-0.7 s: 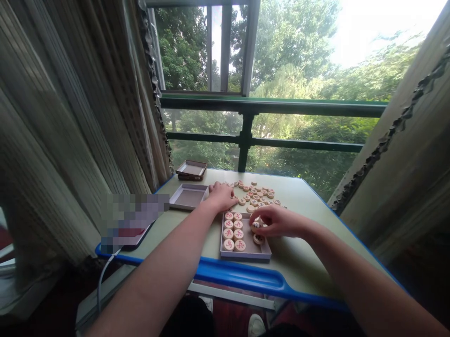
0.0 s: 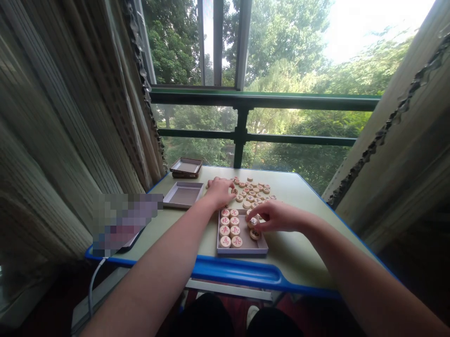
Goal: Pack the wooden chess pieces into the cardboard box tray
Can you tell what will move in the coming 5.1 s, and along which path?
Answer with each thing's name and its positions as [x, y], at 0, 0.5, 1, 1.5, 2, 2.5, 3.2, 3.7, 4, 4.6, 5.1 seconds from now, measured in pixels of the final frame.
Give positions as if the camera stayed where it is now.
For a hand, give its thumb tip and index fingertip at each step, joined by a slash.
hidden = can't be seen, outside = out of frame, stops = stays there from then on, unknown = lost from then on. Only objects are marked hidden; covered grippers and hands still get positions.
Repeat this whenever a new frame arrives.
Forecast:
cardboard box tray with chess pieces: [241, 232] [241, 232] [241, 232] [241, 232] [241, 232] [241, 232] [241, 232] [241, 232] [242, 234] [232, 228] [234, 226]
round wooden chess piece with dark character: hidden hidden hidden hidden [257, 207] [257, 204] [259, 201] [259, 201] [259, 202] [259, 202] [249, 219]
left hand: [236, 194]/[233, 190] [237, 194]/[233, 190] [238, 191]/[237, 185] [235, 197]/[232, 195] [241, 197]/[239, 194] [238, 197]/[236, 197] [245, 209]/[244, 209] [248, 208]/[245, 210] [248, 212]/[246, 212] [240, 205]/[243, 208] [237, 205]/[237, 207]
right hand: [255, 228]/[248, 223] [255, 227]/[249, 223] [260, 198]/[260, 201] [262, 203]/[258, 203] [258, 207]/[254, 205] [257, 208]/[254, 206] [259, 205]/[259, 202] [261, 203]/[256, 202] [260, 203]/[256, 202] [257, 205]/[257, 204] [253, 225]/[249, 218]

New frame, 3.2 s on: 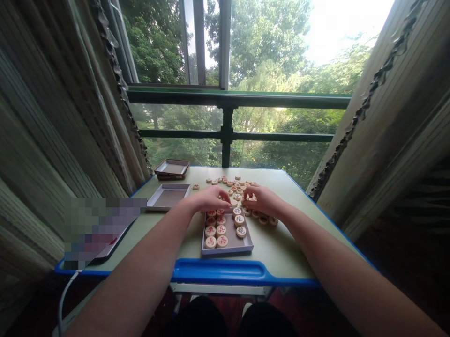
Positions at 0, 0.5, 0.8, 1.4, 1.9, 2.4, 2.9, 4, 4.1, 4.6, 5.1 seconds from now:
cardboard box tray with chess pieces: [227, 232] [227, 232] [227, 232] [218, 227] stops
round wooden chess piece with dark character: [245, 198] [246, 199] [246, 200] [245, 200] [235, 217] [233, 219] [232, 221] stops
left hand: [230, 207]/[230, 207] [234, 206]/[231, 208] [233, 210]/[232, 211] [227, 204]/[230, 206] [223, 204]/[224, 206] [222, 204]/[222, 206] [223, 204]/[223, 207] [217, 209]/[226, 203] [217, 208]/[226, 202] [219, 209]/[227, 203] [219, 202]/[227, 200]
right hand: [245, 202]/[245, 200] [248, 200]/[243, 199] [247, 200]/[242, 200] [243, 202]/[244, 201] [238, 222]/[234, 216] [235, 225]/[233, 223] [233, 224]/[232, 219] [238, 210]/[241, 213] [237, 209]/[242, 213] [237, 209]/[242, 213] [240, 204]/[244, 209]

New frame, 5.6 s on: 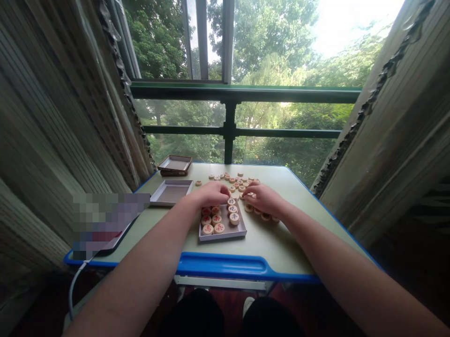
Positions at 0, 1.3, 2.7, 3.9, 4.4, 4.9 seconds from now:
round wooden chess piece with dark character: [243, 197] [239, 187] [239, 187] [235, 226] stops
left hand: [225, 200]/[230, 200] [240, 193]/[235, 189] [240, 192]/[240, 187] [229, 194]/[232, 194] stops
right hand: [245, 196]/[241, 197] [239, 186]/[239, 190] [241, 192]/[239, 186] [242, 231]/[234, 225] [243, 226]/[228, 230] [238, 227]/[234, 233]

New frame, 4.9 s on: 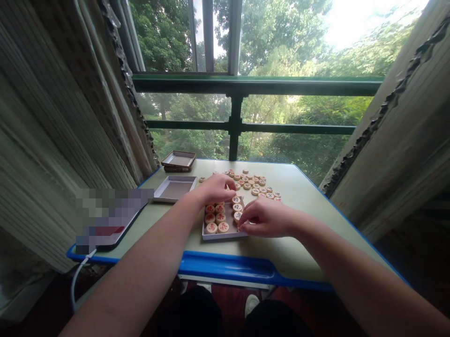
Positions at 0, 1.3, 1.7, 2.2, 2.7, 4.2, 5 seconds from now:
left hand: [233, 192]/[235, 193] [231, 192]/[235, 193] [231, 192]/[235, 193] [236, 205]/[239, 195] [232, 208]/[239, 194] [235, 198]/[235, 195] [226, 195]/[231, 195]
right hand: [244, 226]/[239, 232] [230, 231]/[242, 230] [235, 217]/[242, 219] [242, 205]/[243, 205] [243, 204]/[243, 205] [250, 190]/[252, 194] [244, 201]/[237, 202]

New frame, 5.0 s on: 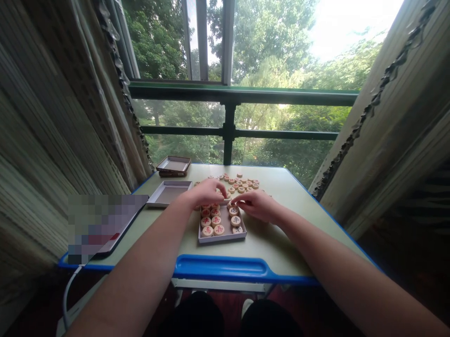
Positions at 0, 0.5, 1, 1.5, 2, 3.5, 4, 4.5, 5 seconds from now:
left hand: [221, 199]/[226, 199] [227, 203]/[226, 208] [228, 204]/[227, 208] [227, 203]/[226, 208] [217, 196]/[224, 201] [217, 193]/[224, 197] stops
right hand: [238, 205]/[232, 205] [239, 203]/[234, 203] [237, 204]/[236, 205] [237, 204]/[236, 205] [239, 202]/[238, 204] [232, 213]/[231, 215] [225, 232]/[229, 237] [241, 214]/[238, 220] [236, 220]/[231, 224]

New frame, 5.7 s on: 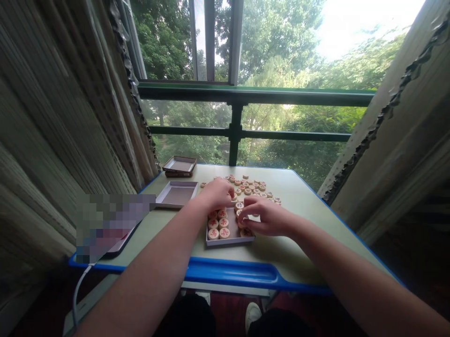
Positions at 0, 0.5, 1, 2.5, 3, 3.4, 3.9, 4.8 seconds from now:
round wooden chess piece: hidden [267, 184] [270, 184] [234, 228] [234, 227] [234, 227] [241, 222] [243, 223]
left hand: [228, 197]/[233, 199] [232, 198]/[237, 201] [243, 222]/[248, 219] [227, 185]/[231, 187] [223, 184]/[228, 187] [223, 185]/[228, 187] [225, 186]/[229, 189] [226, 187]/[229, 189]
right hand: [245, 222]/[238, 224] [270, 184]/[262, 185] [273, 182]/[265, 184] [235, 229]/[234, 225] [234, 231]/[233, 227] [234, 229]/[232, 226] [246, 225]/[240, 221] [246, 224]/[240, 222]

